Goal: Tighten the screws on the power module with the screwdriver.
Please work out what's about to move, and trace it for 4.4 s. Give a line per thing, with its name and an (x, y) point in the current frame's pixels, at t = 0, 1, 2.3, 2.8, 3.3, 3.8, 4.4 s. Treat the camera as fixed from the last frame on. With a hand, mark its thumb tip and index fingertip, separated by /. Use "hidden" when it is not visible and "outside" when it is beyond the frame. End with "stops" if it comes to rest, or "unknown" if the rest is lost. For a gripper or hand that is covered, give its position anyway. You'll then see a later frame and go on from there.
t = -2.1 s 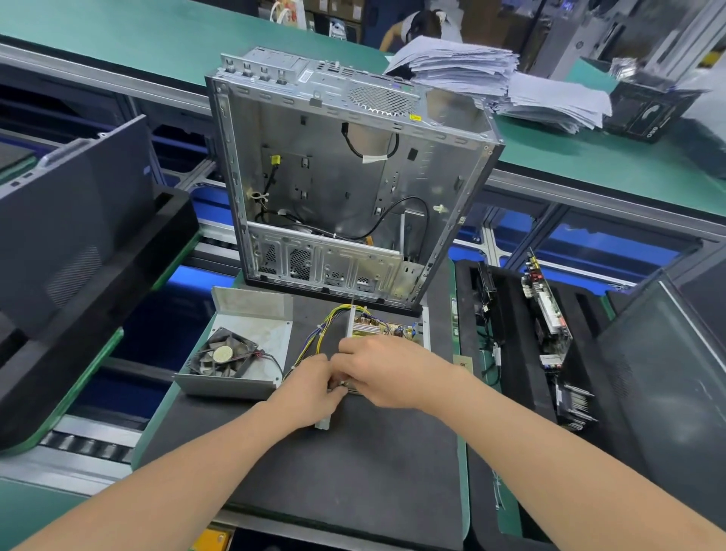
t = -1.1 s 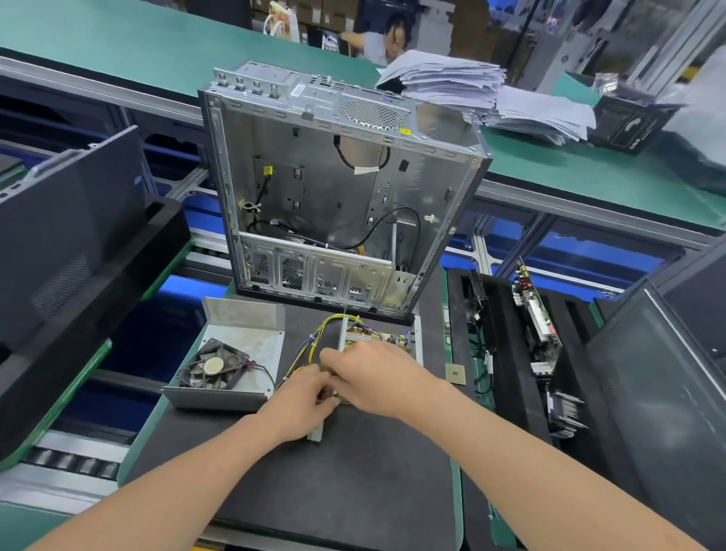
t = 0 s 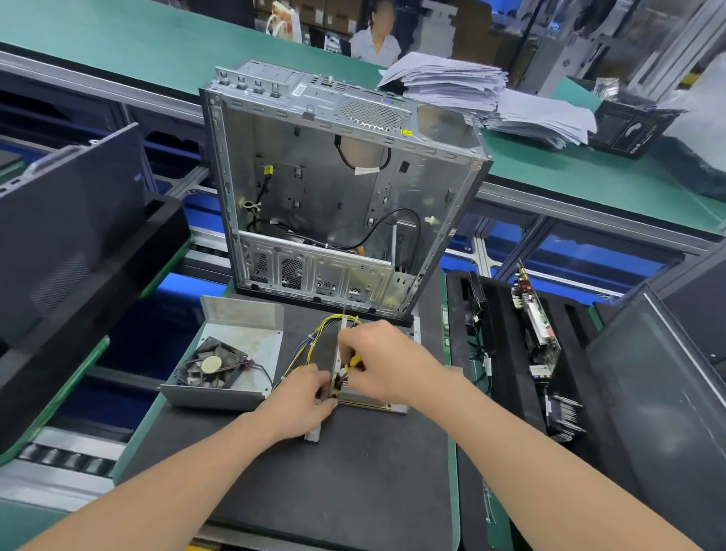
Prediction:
yellow and black screwdriver: (354, 360) (347, 375) (349, 363) (345, 367) (346, 366) (344, 371) hidden
right hand: (359, 366)/(348, 360) (357, 373)/(340, 372) (354, 366)/(345, 363) (347, 373)/(339, 368) (351, 371)/(337, 367) (353, 374)/(337, 372) (346, 372)/(335, 368)

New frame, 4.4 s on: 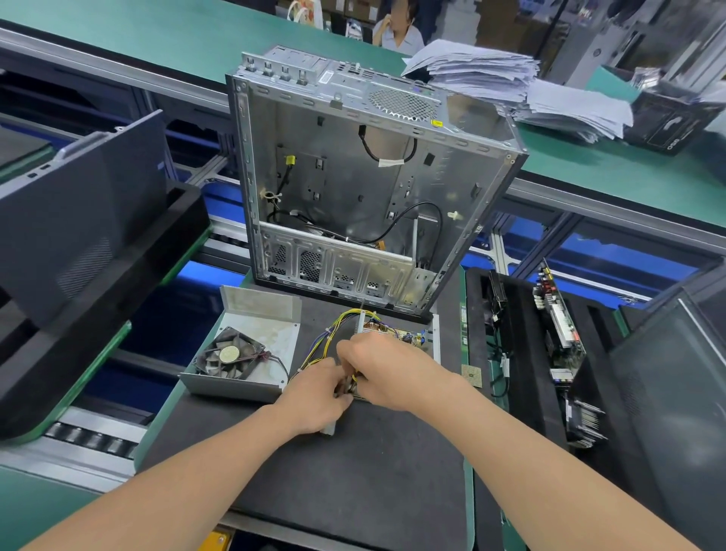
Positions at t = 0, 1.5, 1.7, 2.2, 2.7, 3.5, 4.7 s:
left hand: (351, 391)/(342, 392) (350, 383)/(340, 378) (353, 384)/(341, 379) (349, 382)/(340, 380) (351, 382)/(341, 381) (351, 383)/(341, 377) (351, 382)/(343, 373)
right hand: (364, 368)/(353, 364) (357, 362)/(357, 361) (356, 352)/(363, 351) (356, 370)/(353, 369) (360, 374)/(333, 365) (348, 371)/(340, 364) (360, 369)/(350, 369)

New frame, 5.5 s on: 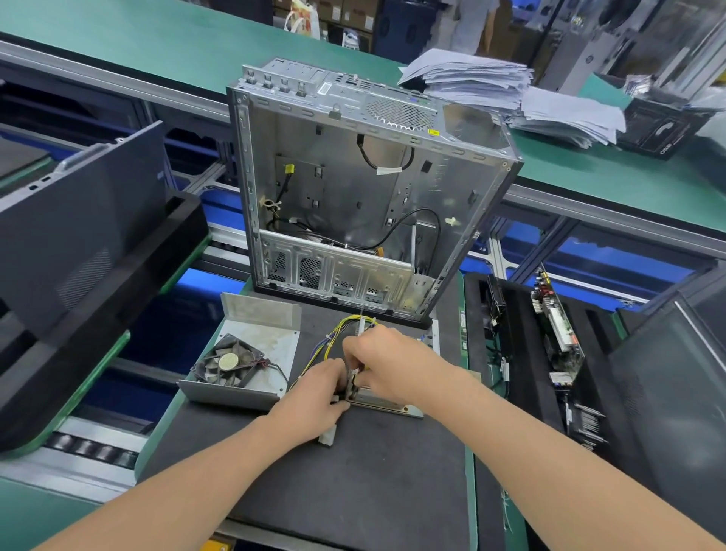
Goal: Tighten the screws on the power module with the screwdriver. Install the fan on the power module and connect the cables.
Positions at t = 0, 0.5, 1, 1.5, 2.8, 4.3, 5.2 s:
yellow and black screwdriver: hidden (381, 338) (422, 326) (467, 355) (451, 347) (372, 345) (446, 332)
black cooling fan: (229, 361) (229, 361) (229, 361) (229, 361) (229, 361) hidden (263, 328)
open power supply module with wires: (391, 369) (392, 374) (393, 371) (393, 370) (409, 370) (404, 376) (397, 385)
bent gray metal cover: (250, 354) (250, 354) (250, 354) (250, 354) (250, 354) (242, 340) (277, 333)
left hand: (345, 401)/(339, 389) (343, 392)/(343, 387) (347, 314)/(344, 330) (353, 325)/(364, 308) (358, 333)/(350, 327) (284, 379)/(269, 347) (279, 352)/(236, 315)
right hand: (360, 369)/(355, 362) (370, 354)/(365, 341) (438, 327)/(448, 332) (471, 374)/(472, 355) (447, 360)/(447, 355) (362, 353)/(379, 344) (433, 345)/(437, 334)

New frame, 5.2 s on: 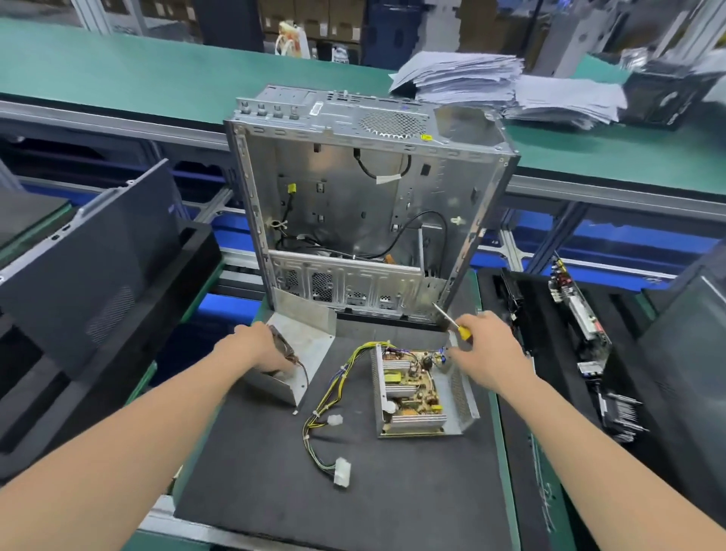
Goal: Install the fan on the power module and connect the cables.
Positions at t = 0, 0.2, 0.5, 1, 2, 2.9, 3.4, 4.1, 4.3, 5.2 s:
yellow and black screwdriver: (463, 332) (465, 342) (471, 329) (451, 327) (518, 306) (472, 338) (479, 362) (483, 335) (481, 340) (495, 335)
black cooling fan: (281, 345) (287, 343) (317, 307) (390, 299) (465, 332) (430, 344) (404, 370) (387, 338) (388, 336) (425, 368)
left hand: (300, 368)/(255, 336) (302, 364)/(265, 339) (335, 339)/(321, 284) (415, 327)/(384, 276) (381, 371)/(381, 331) (442, 361)/(442, 324) (400, 338)/(408, 365) (371, 317)/(401, 336) (368, 305)/(405, 337) (420, 338)/(423, 350)
right hand: (451, 346)/(455, 335) (457, 346)/(452, 333) (460, 334)/(455, 331) (419, 322)/(417, 318) (497, 302)/(487, 307) (447, 334)/(448, 348) (461, 383)/(453, 381) (454, 332)/(457, 343) (454, 325)/(449, 344) (466, 303)/(455, 318)

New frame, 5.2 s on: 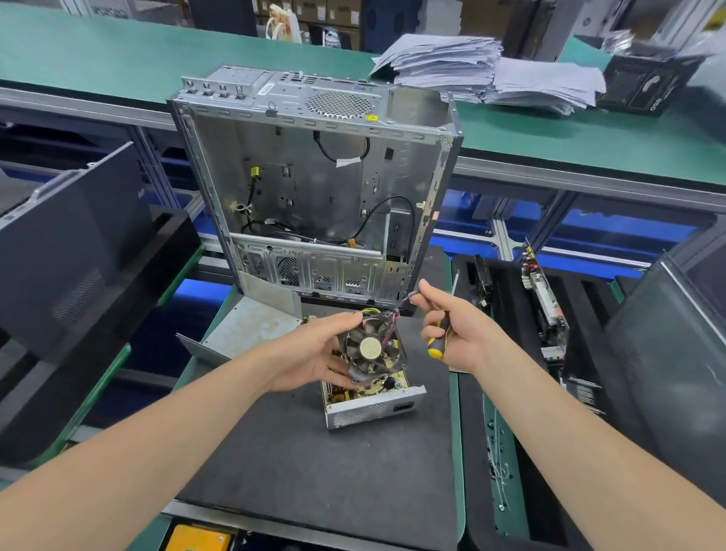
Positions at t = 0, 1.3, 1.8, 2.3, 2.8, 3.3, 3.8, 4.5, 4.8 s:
yellow and black screwdriver: (445, 317) (442, 364) (449, 370) (434, 352) (429, 348) (434, 340) (429, 340) (415, 335) (411, 336)
black cooling fan: (370, 348) (351, 348) (356, 374) (355, 378) (354, 385) (355, 391) (364, 380) (340, 392) (340, 392)
open power supply module with wires: (368, 386) (368, 386) (368, 386) (368, 386) (368, 386) (368, 386) (368, 386) (371, 365) (368, 367)
left hand: (368, 318)/(377, 331) (352, 331)/(356, 317) (361, 359)/(362, 344) (361, 383)/(363, 359) (362, 399)/(354, 375) (353, 380)/(355, 384) (389, 380)/(381, 377) (342, 360)/(318, 335) (332, 353)/(322, 329)
right hand: (416, 285)/(409, 300) (422, 373)/(426, 377) (427, 387)/(428, 385) (416, 368)/(422, 368) (414, 365)/(409, 362) (413, 350)/(407, 348) (409, 348)/(400, 346) (391, 330)/(395, 337) (392, 328)/(399, 345)

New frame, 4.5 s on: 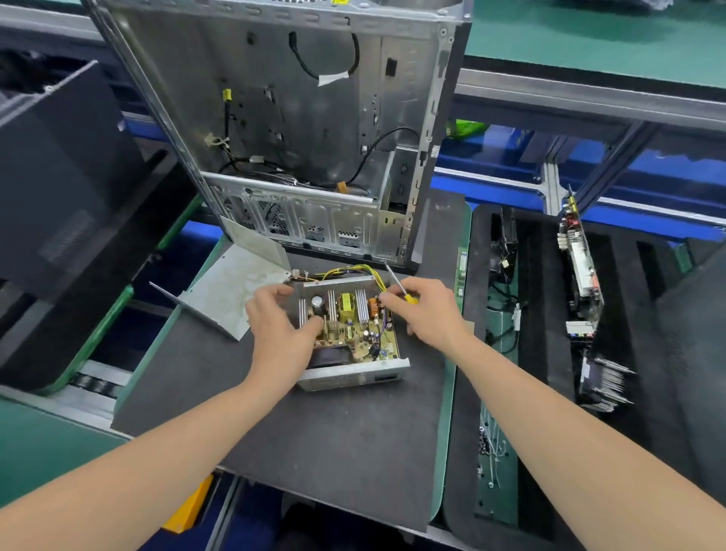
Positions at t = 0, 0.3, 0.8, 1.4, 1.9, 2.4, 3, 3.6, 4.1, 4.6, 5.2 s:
yellow and black screwdriver: (410, 299) (406, 300) (396, 315) (386, 326) (387, 311) (409, 311) (386, 305) (396, 305) (397, 316) (384, 322) (375, 318)
black cooling fan: (330, 357) (330, 357) (330, 357) (330, 357) (322, 359) (320, 354) (310, 359) (297, 342) (300, 319) (301, 321) (317, 357)
open power supply module with wires: (349, 332) (349, 332) (332, 327) (328, 326) (330, 325) (331, 323) (323, 323) stops
left hand: (322, 322)/(296, 293) (313, 313)/(305, 286) (303, 300)/(307, 268) (306, 316)/(307, 293) (309, 338)/(305, 345) (316, 326)/(308, 337) (311, 339)/(293, 343) (303, 292)/(291, 306) (303, 256)/(295, 275) (315, 265)/(299, 281) (338, 320)/(315, 327)
right hand: (382, 292)/(387, 299) (384, 290)/(391, 309) (373, 298)/(375, 315) (356, 327)/(364, 333) (357, 311)/(363, 316) (380, 308)/(385, 309) (355, 309)/(361, 301) (371, 304)/(368, 298) (371, 319)/(372, 314) (362, 324)/(365, 327) (370, 328)/(365, 335)

